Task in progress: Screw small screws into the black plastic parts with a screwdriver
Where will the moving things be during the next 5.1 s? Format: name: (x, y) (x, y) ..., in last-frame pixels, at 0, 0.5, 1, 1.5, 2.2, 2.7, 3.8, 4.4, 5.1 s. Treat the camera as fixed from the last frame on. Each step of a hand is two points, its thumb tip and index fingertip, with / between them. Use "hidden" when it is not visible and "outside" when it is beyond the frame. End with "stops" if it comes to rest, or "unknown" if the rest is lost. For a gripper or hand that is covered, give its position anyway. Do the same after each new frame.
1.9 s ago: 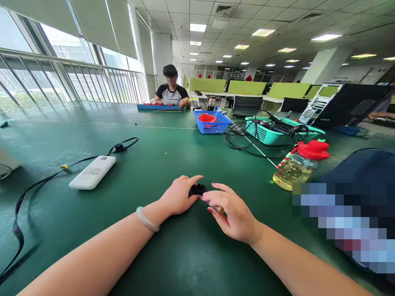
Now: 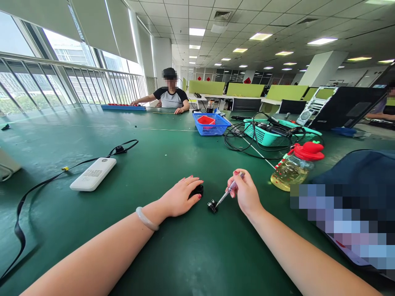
clear-handled screwdriver: (230, 189) (229, 185) (227, 186) (228, 183) (226, 183) (225, 185) (226, 185) (228, 188) (220, 198)
black plastic housing: (198, 191) (204, 200) (181, 216) (70, 211) (73, 207) (78, 204) (72, 207) (182, 191) (192, 189)
flat black plastic cover: hidden hidden hidden (64, 189) (59, 199) (56, 205) hidden hidden hidden
left hand: (200, 195)/(203, 182) (209, 208)/(214, 194) (183, 219)/(185, 212) (68, 189)/(70, 179) (78, 202)/(74, 199) (57, 204)/(52, 193) (69, 210)/(84, 199) (178, 197)/(186, 187) (193, 196)/(196, 177)
right hand: (233, 170)/(235, 174) (235, 166)/(236, 172) (232, 166)/(234, 170) (232, 165)/(234, 169) (231, 166)/(232, 168) (231, 166)/(231, 168) (231, 167)/(232, 168) (233, 166)/(229, 168) (207, 196)/(218, 208)

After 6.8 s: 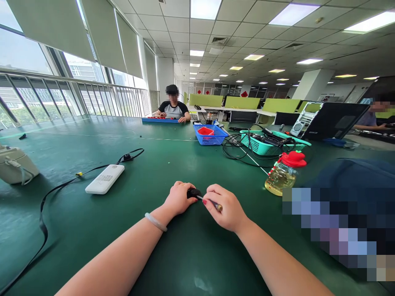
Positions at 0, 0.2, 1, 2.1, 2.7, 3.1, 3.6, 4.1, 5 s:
clear-handled screwdriver: (210, 202) (214, 196) (217, 188) (221, 191) (221, 189) (218, 197) (221, 191) (220, 187) (224, 192)
left hand: (196, 199)/(196, 191) (196, 199)/(196, 191) (196, 199)/(196, 189) (197, 203)/(202, 191) (198, 203)/(202, 190) (198, 204)/(202, 190) (199, 203)/(202, 190) (197, 193)/(202, 185) (202, 201)/(200, 192)
right hand: (206, 200)/(203, 206) (212, 188)/(207, 197) (218, 179)/(216, 185) (220, 180)/(224, 189) (221, 181)/(222, 189) (217, 192)/(217, 200) (221, 184)/(219, 192) (224, 178)/(220, 187) (231, 173)/(228, 186)

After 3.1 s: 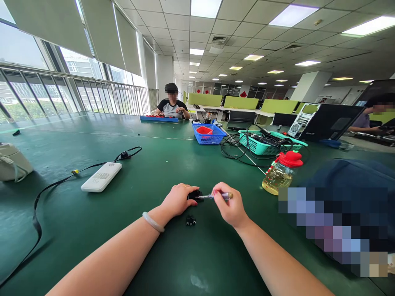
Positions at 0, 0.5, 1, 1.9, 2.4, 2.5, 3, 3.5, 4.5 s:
clear-handled screwdriver: (214, 196) (217, 190) (217, 186) (221, 190) (224, 188) (224, 189) (223, 189) (223, 188) (221, 185)
black plastic housing: (195, 197) (196, 197) (195, 193) (195, 200) (196, 203) (195, 202) (193, 202) (191, 201) (110, 202)
left hand: (195, 203)/(199, 188) (196, 202)/(199, 188) (194, 191)/(199, 184) (199, 199)/(197, 191) (198, 214)/(199, 194) (194, 207)/(197, 193) (193, 204)/(197, 190) (192, 204)/(193, 196) (113, 203)/(119, 194)
right hand: (214, 190)/(213, 198) (218, 183)/(216, 190) (221, 176)/(217, 185) (228, 171)/(225, 184) (232, 171)/(228, 184) (232, 171)/(229, 184) (230, 172)/(227, 185) (227, 175)/(227, 184) (226, 174)/(226, 182)

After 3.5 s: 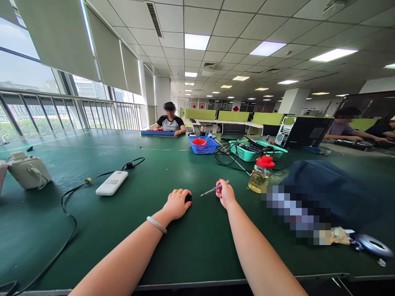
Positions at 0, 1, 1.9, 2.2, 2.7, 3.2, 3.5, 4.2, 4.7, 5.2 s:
black plastic housing: (188, 198) (123, 201) (105, 199) (105, 199) (105, 199) (105, 199) (105, 199) (105, 199) (105, 200) (103, 205)
left hand: (190, 202)/(191, 196) (123, 204)/(127, 197) (96, 206)/(101, 192) (99, 197)/(98, 190) unknown

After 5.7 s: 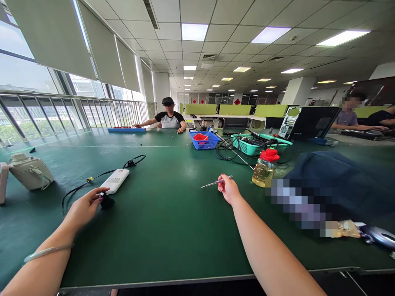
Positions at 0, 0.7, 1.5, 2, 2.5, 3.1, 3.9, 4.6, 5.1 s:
black plastic housing: (107, 202) (108, 203) (109, 204) (109, 204) (109, 204) (109, 204) (112, 199) (114, 195) (195, 190)
flat black plastic cover: hidden hidden hidden (96, 199) (98, 199) (101, 190) hidden hidden hidden

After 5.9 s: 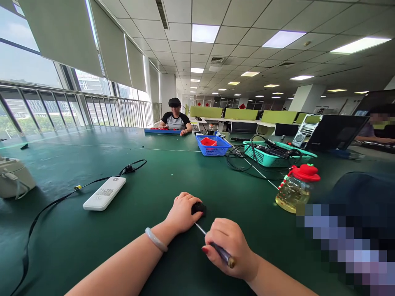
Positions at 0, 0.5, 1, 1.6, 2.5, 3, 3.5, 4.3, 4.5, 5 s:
clear-handled screwdriver: (214, 243) (216, 227) (211, 233) (212, 232) (213, 233) (216, 230) (217, 229) (216, 234) (213, 236) (214, 232)
right hand: (203, 247)/(209, 250) (209, 223)/(212, 232) (206, 228)/(206, 234) (207, 227)/(207, 233) (206, 228)/(208, 233) (209, 225)/(209, 232) (212, 224)/(212, 232) (209, 228)/(211, 237) (208, 232)/(210, 239) (208, 228)/(211, 236)

